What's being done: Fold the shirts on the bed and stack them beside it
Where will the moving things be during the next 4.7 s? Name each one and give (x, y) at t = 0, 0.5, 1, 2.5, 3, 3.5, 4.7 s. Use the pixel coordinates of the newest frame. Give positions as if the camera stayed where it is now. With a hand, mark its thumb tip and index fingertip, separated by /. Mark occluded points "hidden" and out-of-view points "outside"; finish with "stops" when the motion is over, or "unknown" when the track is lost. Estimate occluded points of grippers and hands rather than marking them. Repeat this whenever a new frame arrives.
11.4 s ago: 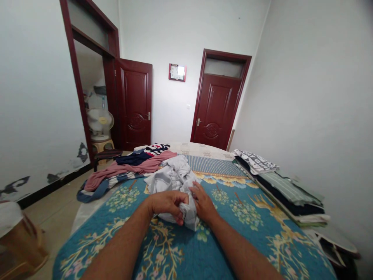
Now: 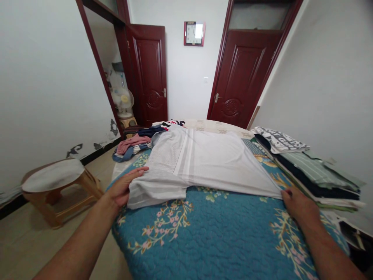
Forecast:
light gray striped shirt: (201, 162) (205, 161) (205, 160) (210, 169) (209, 169) hidden (209, 168)
left hand: (148, 173)/(149, 169) (152, 158)/(152, 153) (152, 162)/(151, 156) (140, 173)/(140, 173) (149, 157)/(144, 159) unknown

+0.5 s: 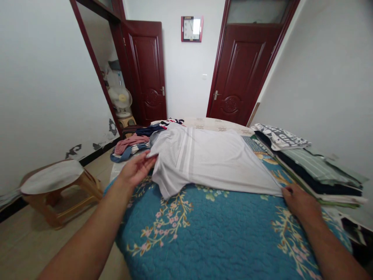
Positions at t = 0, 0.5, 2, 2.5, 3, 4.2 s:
light gray striped shirt: (204, 159) (205, 158) (209, 168) (209, 167) hidden (208, 167)
left hand: (150, 158)/(150, 152) (150, 161)/(149, 156) (138, 173)/(138, 173) (147, 156)/(142, 159) unknown

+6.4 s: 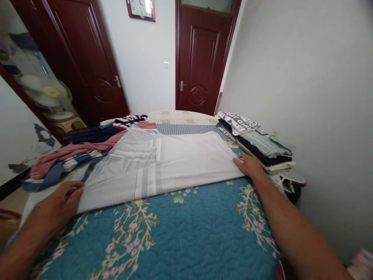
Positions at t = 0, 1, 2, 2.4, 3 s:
left hand: (86, 188)/(84, 187) (167, 182)/(165, 170) (138, 171)/(131, 163) (132, 170)/(129, 161) (165, 176)/(165, 166)
right hand: (237, 159)/(239, 158) (173, 181)/(171, 170) (222, 159)/(225, 153) (222, 155)/(225, 150) (169, 173)/(170, 163)

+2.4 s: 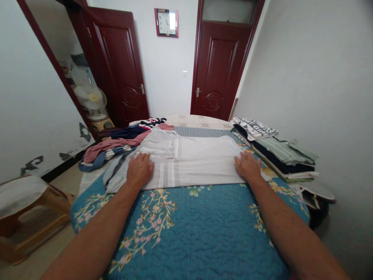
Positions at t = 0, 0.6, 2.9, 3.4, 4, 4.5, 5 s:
left hand: (155, 163)/(152, 155) (181, 172)/(181, 163) unknown
right hand: (235, 158)/(238, 154) (185, 169)/(186, 160) (230, 160)/(234, 157) (229, 162)/(231, 158) (227, 162)/(229, 158) stops

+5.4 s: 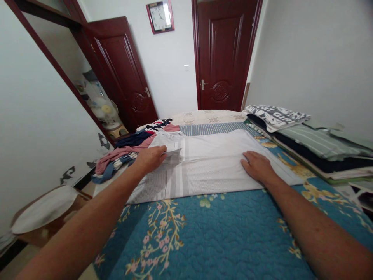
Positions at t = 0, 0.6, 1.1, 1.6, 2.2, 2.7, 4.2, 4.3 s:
light gray striped shirt: (194, 163) (195, 163) (195, 165) (198, 162) (195, 162) (194, 160) (196, 173) (197, 173)
left hand: (165, 155)/(163, 155) (165, 182)/(168, 183) (164, 183)/(163, 186) (183, 180)/(185, 169) (169, 174)/(164, 165) (169, 173)/(161, 164) (193, 161)/(190, 153) (194, 161)/(190, 153)
right hand: (242, 160)/(243, 156) (243, 160)/(243, 155) (243, 160)/(244, 155) (244, 160)/(244, 154) (230, 166)/(229, 158) (255, 155)/(261, 150) (249, 131)/(251, 129) (248, 132)/(249, 130)

